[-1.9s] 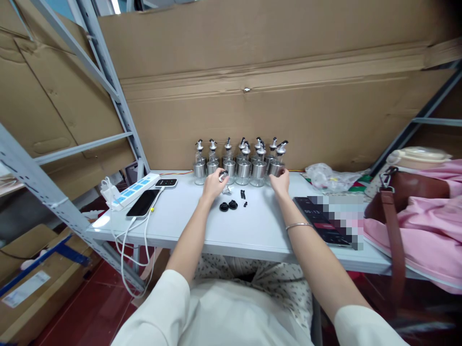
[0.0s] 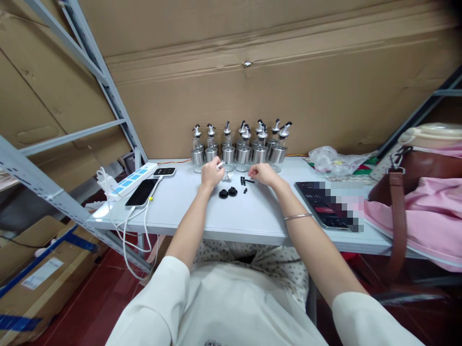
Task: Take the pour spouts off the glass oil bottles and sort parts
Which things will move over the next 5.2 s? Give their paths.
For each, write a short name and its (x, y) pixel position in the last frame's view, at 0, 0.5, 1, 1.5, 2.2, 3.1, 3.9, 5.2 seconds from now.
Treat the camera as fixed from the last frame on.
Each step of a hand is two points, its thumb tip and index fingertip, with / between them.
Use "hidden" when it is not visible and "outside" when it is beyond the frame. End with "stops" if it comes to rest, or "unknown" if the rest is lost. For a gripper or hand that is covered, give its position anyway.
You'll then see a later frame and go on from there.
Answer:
silver pour spout body: (220, 166) (219, 166) (220, 165) (219, 164) (219, 165) (229, 170) (235, 169) (227, 166)
small black spout tip: hidden hidden hidden hidden hidden (236, 168) (241, 169) (245, 188)
left hand: (219, 169)/(221, 168) (219, 168)/(221, 167) (219, 168)/(221, 167) (219, 168)/(221, 166) (219, 167)/(220, 167) (228, 172)/(230, 171) (234, 171)/(235, 171) (228, 168)/(228, 169)
right hand: (253, 177)/(249, 177) (251, 183)/(251, 185) (249, 182)/(248, 185) (249, 180)/(241, 181) (247, 181)/(240, 181) (238, 167)/(237, 172) (235, 165)/(247, 173) (241, 187)/(248, 189)

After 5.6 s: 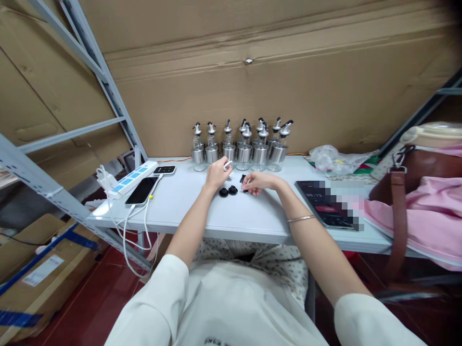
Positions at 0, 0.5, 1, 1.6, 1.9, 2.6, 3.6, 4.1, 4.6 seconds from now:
left hand: (228, 166)/(229, 168) (228, 166)/(229, 167) (228, 166)/(228, 168) (235, 163)/(228, 168) (235, 154)/(235, 161) (239, 162)/(238, 153) (228, 151)/(226, 162) (227, 150)/(223, 164) (226, 150)/(220, 167)
right hand: (238, 192)/(245, 189) (242, 190)/(249, 188) (241, 187)/(251, 187) (241, 180)/(251, 183) (234, 158)/(232, 168) (233, 146)/(232, 161) (234, 154)/(237, 162) (231, 162)/(230, 162) (231, 163)/(230, 162)

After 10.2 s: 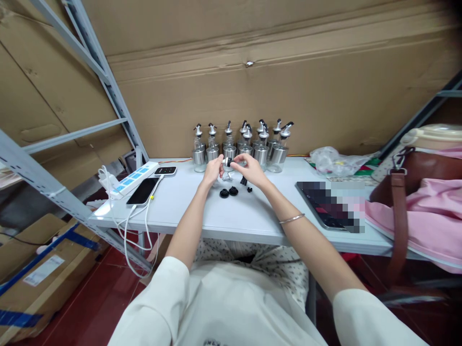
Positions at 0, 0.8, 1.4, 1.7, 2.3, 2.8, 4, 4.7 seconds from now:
round black spout collar: (230, 162) (230, 162) (230, 163) (234, 163) (240, 166) (230, 170) (231, 180) (228, 188)
left hand: (223, 152)/(221, 167) (223, 152)/(222, 168) (222, 151)/(221, 168) (219, 152)/(220, 166) (219, 168)/(215, 175) (221, 166)/(221, 168) (226, 170)/(227, 171) (228, 172)/(228, 172)
right hand: (231, 164)/(233, 165) (232, 166)/(234, 166) (233, 168)/(235, 166) (237, 161)/(238, 168) (240, 159)/(239, 165) (232, 168)/(226, 173) (236, 183)/(231, 179) (237, 176)/(230, 170)

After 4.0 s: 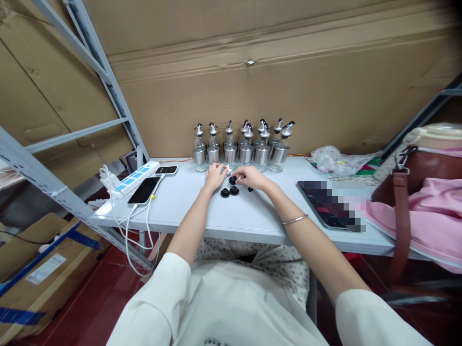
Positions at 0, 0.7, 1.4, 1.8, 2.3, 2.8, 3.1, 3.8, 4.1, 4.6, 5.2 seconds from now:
glass oil bottle with steel sleeve: (246, 155) (246, 155) (246, 155) (246, 155) (245, 154) (240, 158) (228, 154) (241, 164) (239, 163) (234, 162) (230, 161)
silver pour spout with black lever: (248, 132) (248, 132) (248, 132) (248, 132) (247, 130) (252, 136) (247, 147) (261, 156) (257, 152) (259, 153) (255, 156)
left hand: (227, 170)/(228, 170) (229, 171)/(229, 171) (229, 173)/(230, 173) (229, 175)/(230, 175) (229, 169)/(228, 163) (241, 170)/(233, 152) (226, 164)/(223, 153) (236, 177)/(239, 160) (235, 175)/(237, 159) (231, 171)/(233, 155) (227, 167)/(231, 154)
right hand: (237, 182)/(232, 179) (237, 175)/(231, 169) (236, 181)/(226, 183) (245, 159)/(240, 155) (243, 139)/(247, 133) (242, 134)/(246, 132) (238, 136)/(239, 151) (254, 141)/(261, 152) (256, 139)/(256, 151) (246, 144)/(250, 156) (259, 136)/(250, 154)

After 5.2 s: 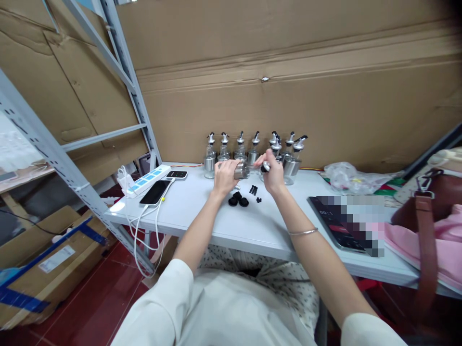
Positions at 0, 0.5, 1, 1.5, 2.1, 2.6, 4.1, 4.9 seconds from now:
glass oil bottle with steel sleeve: (240, 170) (236, 167) (255, 162) (260, 166) (265, 167) (273, 164) hidden hidden
silver pour spout with black lever: (266, 167) (256, 171) (259, 171) (261, 173) (259, 174) (258, 171) (250, 181) (250, 179)
left hand: (237, 176)/(241, 163) (238, 173)/(235, 159) (235, 179)/(241, 171) (234, 180)/(242, 179) (234, 181)/(241, 181) (252, 184)/(251, 170) (255, 186)/(251, 183) (251, 185)/(249, 184)
right hand: (271, 148)/(261, 165) (245, 166)/(245, 167) (257, 162)/(254, 156) (260, 166)/(257, 158) (259, 172)/(255, 165) (252, 171)/(258, 172) (245, 173)/(248, 176) (244, 177)/(247, 171)

